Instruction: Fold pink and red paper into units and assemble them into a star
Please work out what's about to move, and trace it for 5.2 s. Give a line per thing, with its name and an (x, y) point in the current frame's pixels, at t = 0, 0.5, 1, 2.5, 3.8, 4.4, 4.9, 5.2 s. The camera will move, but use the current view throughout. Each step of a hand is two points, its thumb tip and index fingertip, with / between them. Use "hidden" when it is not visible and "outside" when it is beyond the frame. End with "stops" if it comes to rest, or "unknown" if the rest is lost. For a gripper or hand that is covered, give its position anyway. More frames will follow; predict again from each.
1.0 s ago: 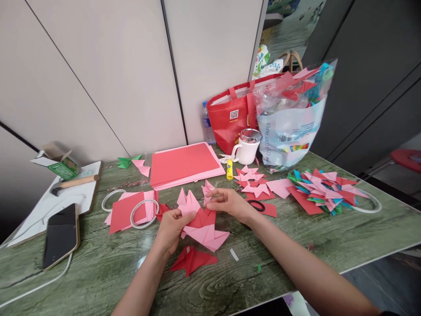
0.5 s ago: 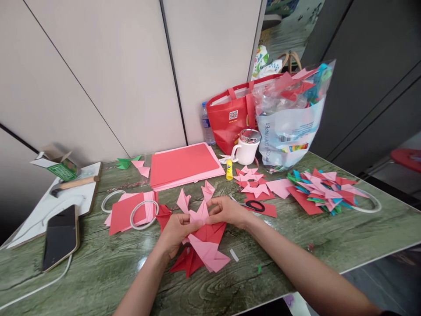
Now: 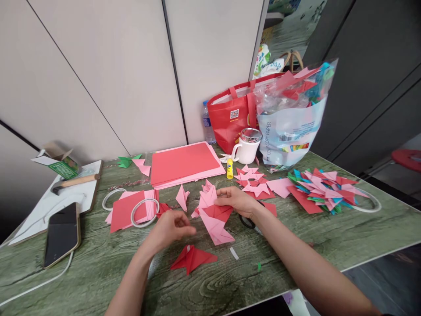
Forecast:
pink and red partial paper star: (214, 218) (216, 228) (217, 228) (219, 236) stops
red folded paper unit: (191, 258) (179, 270) (188, 256) (189, 202) (198, 207) stops
left hand: (197, 229)/(190, 229) (183, 291)/(186, 254) (178, 254)/(193, 250) (190, 205)/(185, 190) (200, 214)/(200, 198) stops
right hand: (213, 205)/(214, 199) (213, 217)/(212, 208) (212, 202)/(214, 203) (198, 215)/(201, 212) (203, 208)/(201, 211) stops

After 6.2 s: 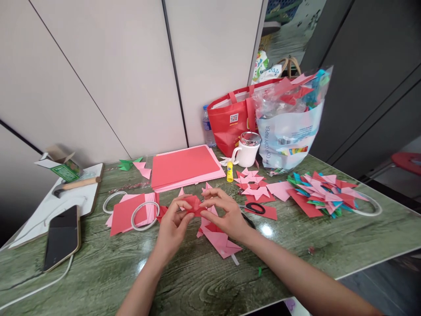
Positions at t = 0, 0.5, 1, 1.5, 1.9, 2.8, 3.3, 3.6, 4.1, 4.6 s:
red folded paper unit: (193, 205) (192, 204) (197, 215) (222, 264) (215, 257) (180, 213) (186, 220) (186, 225) (187, 228) (188, 228)
left hand: (195, 213)/(190, 211) (189, 209)/(186, 204) (195, 219)/(192, 206) (222, 262)/(223, 251) (209, 251)/(212, 241) (176, 216)/(175, 205) (183, 221)/(187, 213) (186, 223)/(189, 219) (187, 217)/(192, 215) (189, 214)/(191, 217)
right hand: (203, 211)/(201, 209) (212, 198)/(209, 198) (215, 218)/(213, 206) (214, 223)/(215, 215) (212, 221)/(219, 221) (210, 217)/(214, 210) (207, 222)/(212, 217) (207, 222)/(213, 218) stops

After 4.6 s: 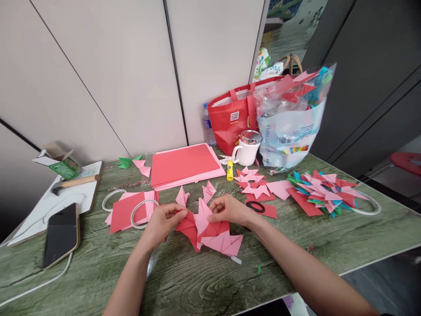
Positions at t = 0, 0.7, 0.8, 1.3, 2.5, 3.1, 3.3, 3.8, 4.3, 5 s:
left hand: (189, 212)/(190, 215) (192, 211)/(191, 210) (192, 212)/(191, 211) (195, 210)/(190, 211) (192, 206)/(191, 205) (191, 207)/(188, 203) (190, 208)/(185, 207) (185, 205)/(183, 209) (184, 206)/(183, 210) (185, 204)/(187, 207)

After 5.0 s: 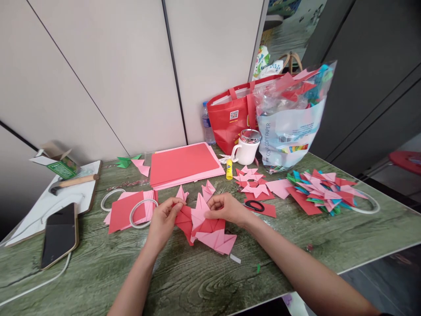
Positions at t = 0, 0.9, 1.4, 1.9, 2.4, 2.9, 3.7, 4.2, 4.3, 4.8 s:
left hand: (184, 203)/(186, 206) (189, 207)/(190, 206) (190, 205)/(188, 200) (190, 207)/(188, 199) (190, 207)/(190, 205) (190, 207)/(190, 204) (188, 205)/(189, 199) (186, 204)/(187, 197) stops

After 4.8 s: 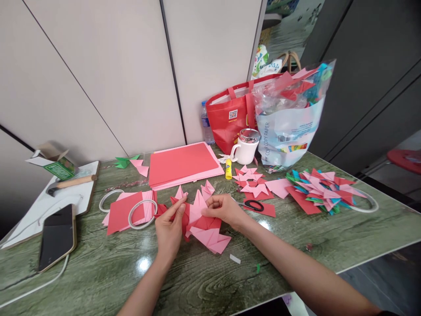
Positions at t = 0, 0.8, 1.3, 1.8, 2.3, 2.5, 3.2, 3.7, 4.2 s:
red folded paper unit: (186, 218) (186, 217) (186, 218) (184, 217) (184, 217) (183, 213) (183, 209) (186, 205) (189, 210)
left hand: (184, 205)/(185, 197) (184, 205)/(184, 196) (186, 205)/(185, 196) (190, 208)/(187, 198) (191, 209)/(188, 198) (186, 204)/(172, 186) (194, 208)/(190, 213) (190, 202)/(190, 218) (201, 213)/(197, 224)
right hand: (200, 213)/(208, 212) (200, 212)/(209, 212) (200, 213)/(207, 211) (201, 214)/(208, 211) (201, 216)/(205, 211) (202, 214)/(207, 209) (202, 213)/(206, 208) (203, 209)/(209, 206) (206, 199)/(206, 194)

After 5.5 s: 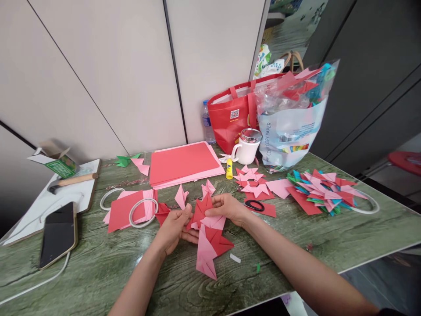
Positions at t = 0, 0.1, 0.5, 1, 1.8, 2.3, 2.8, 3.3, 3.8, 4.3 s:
pink and red partial paper star: (210, 237) (211, 235) (213, 235) (215, 234) (221, 234) (219, 238) (216, 236) (219, 236) stops
pink folded paper unit: (209, 188) (209, 188) (209, 188) (209, 188) (208, 184) (176, 200) (181, 208) (182, 208) (189, 211) (191, 221)
left hand: (194, 204)/(202, 223) (196, 206)/(202, 222) (201, 211)/(202, 222) (178, 199)/(180, 197) (205, 187)/(201, 190) (183, 201)/(173, 187) (185, 208)/(180, 189) (181, 199)/(182, 190) (190, 204)/(195, 200) (199, 212)/(202, 218)
right hand: (206, 216)/(206, 210) (206, 214)/(206, 208) (207, 216)/(206, 209) (208, 215)/(206, 207) (210, 218)/(205, 211) (210, 218)/(205, 211) (209, 219)/(203, 210) (207, 219)/(206, 213) (206, 204)/(205, 205) (198, 225)/(195, 225)

